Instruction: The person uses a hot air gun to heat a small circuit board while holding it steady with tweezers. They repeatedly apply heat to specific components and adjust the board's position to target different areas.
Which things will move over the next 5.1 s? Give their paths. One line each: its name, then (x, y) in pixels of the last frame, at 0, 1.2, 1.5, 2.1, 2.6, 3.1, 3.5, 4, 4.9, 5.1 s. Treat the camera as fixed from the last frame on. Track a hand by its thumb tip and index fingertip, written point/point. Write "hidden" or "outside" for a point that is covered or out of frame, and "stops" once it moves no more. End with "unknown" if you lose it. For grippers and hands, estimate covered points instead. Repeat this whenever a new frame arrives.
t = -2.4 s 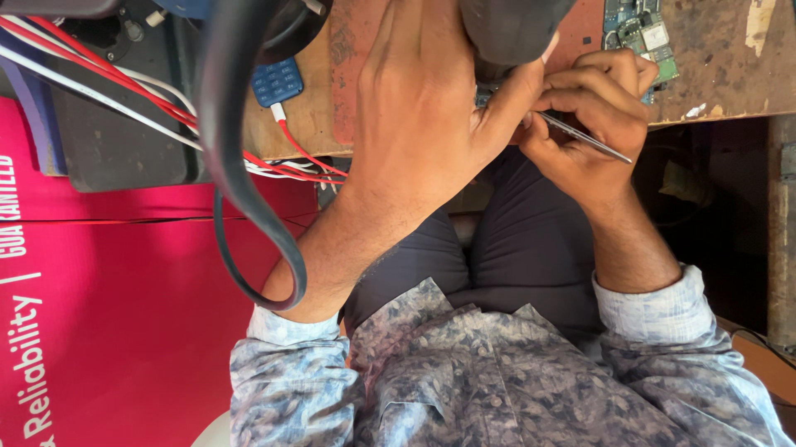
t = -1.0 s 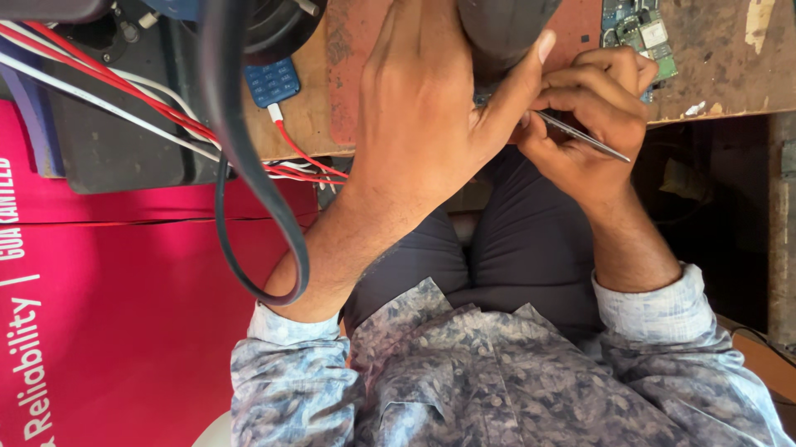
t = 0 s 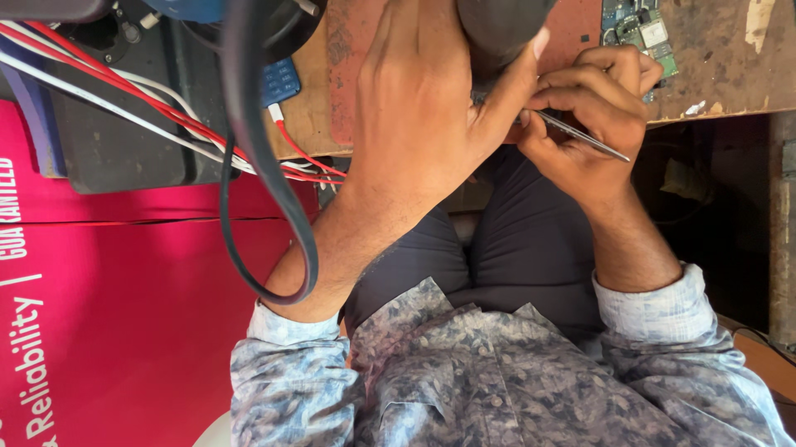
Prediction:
black hot air gun: (502, 27) (492, 29) (489, 29) (496, 29) (505, 27) (497, 31) (502, 28) (514, 23) (502, 27) (307, 157)
left hand: (531, 45)/(470, 4) (531, 46)/(461, 13) (532, 41)/(461, 10) (542, 39)/(475, 4) (531, 42)/(470, 2) (538, 42)/(470, 11) (538, 42)/(471, 14) (545, 35)/(483, 11) (544, 37)/outside (470, 99)/(429, 74)

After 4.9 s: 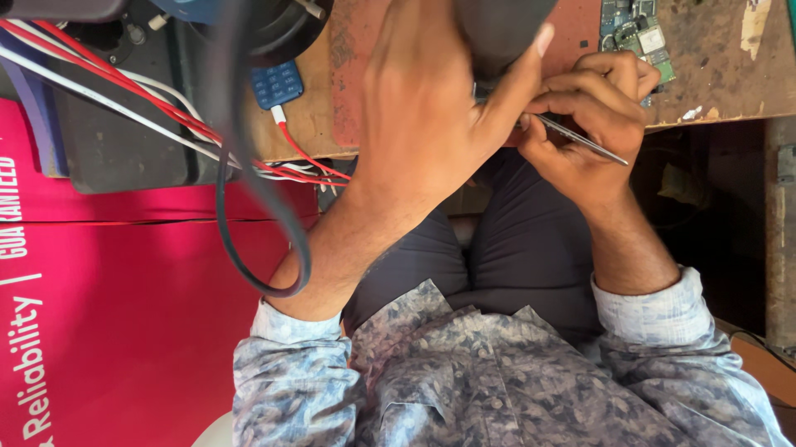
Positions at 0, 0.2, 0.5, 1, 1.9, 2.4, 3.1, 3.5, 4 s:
black hot air gun: (501, 32) (311, 157) (288, 240) (271, 245) (275, 242) (278, 242) (278, 241) (278, 240) hidden
left hand: (542, 42)/(491, 6) (470, 102)/(430, 77) (367, 212)/(272, 183) (346, 213)/(252, 190) (353, 204)/(261, 186) (358, 202)/(266, 184) unknown
right hand: (513, 123)/(534, 105) (519, 123)/(533, 108) (516, 117)/(532, 104) (522, 120)/(536, 109) (524, 119)/(536, 107) stops

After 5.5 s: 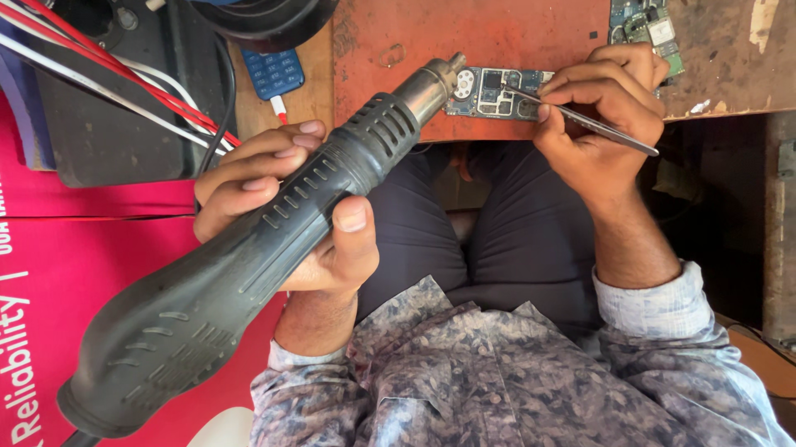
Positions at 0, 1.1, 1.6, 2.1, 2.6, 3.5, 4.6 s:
black hot air gun: (267, 242) (265, 242) (266, 244) (266, 248) (266, 248) (269, 249) (293, 244)
metal tweezers: (580, 118) (581, 123) (612, 112) (586, 119) (579, 117) (585, 87) (716, 50)
small blue circuit board with round speaker: (502, 93) (502, 93) (502, 93) (502, 93) (511, 89) (512, 80) (509, 81)
left hand: (355, 200)/(259, 180) (357, 199)/(260, 179) (357, 205)/(259, 183) (359, 204)/(263, 187) (358, 203)/(261, 182) (362, 209)/(261, 189) (370, 228)/(270, 196)
right hand: (543, 107)/(553, 100) (542, 110)/(550, 101) (564, 102)/(578, 81) (537, 105)/(550, 91) (528, 92)/(533, 78) (534, 112)/(553, 71) (653, 34)/(665, 25)

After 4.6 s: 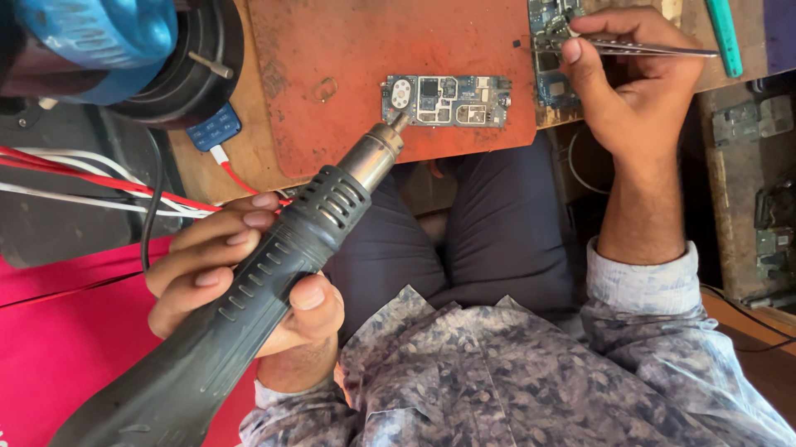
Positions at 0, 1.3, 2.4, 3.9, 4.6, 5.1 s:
tiny black chip: (516, 43) (516, 43) (516, 43) (521, 86) stops
left hand: (313, 284)/(212, 267) (323, 279)/(218, 265) (322, 280)/(217, 264) (324, 276)/(214, 264) (340, 273)/(237, 258) (337, 275)/(231, 260)
right hand: (571, 40)/(582, 30) (577, 44)/(584, 33) (584, 45)/(588, 33) (577, 48)/(583, 50) (578, 49)/(588, 54) (598, 59)/(606, 46)

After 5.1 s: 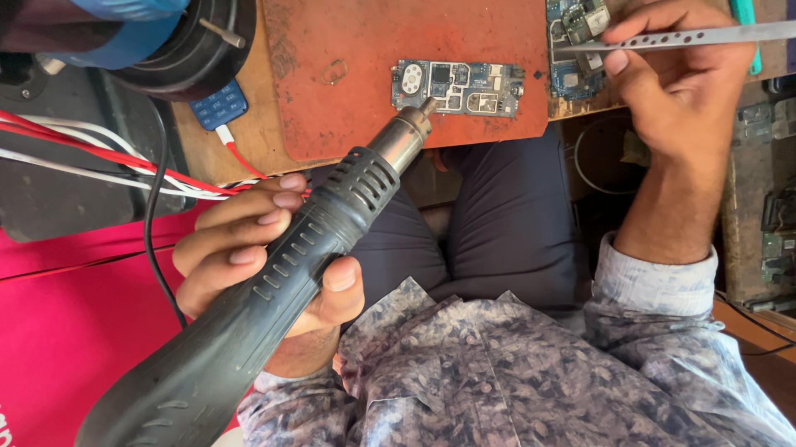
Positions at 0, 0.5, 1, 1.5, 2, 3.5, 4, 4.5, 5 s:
metal tweezers: (672, 40) (642, 31) (639, 34) (626, 33) (617, 37) (567, 59) (562, 59) (567, 53) (560, 58)
right hand: (621, 50)/(630, 37) (594, 33)/(605, 16) (592, 51)/(599, 38) (593, 52)/(603, 34) (584, 54)/(601, 37) (502, 63)/(520, 54) (500, 64)/(519, 52) (502, 64)/(520, 48) (504, 65)/(522, 45)

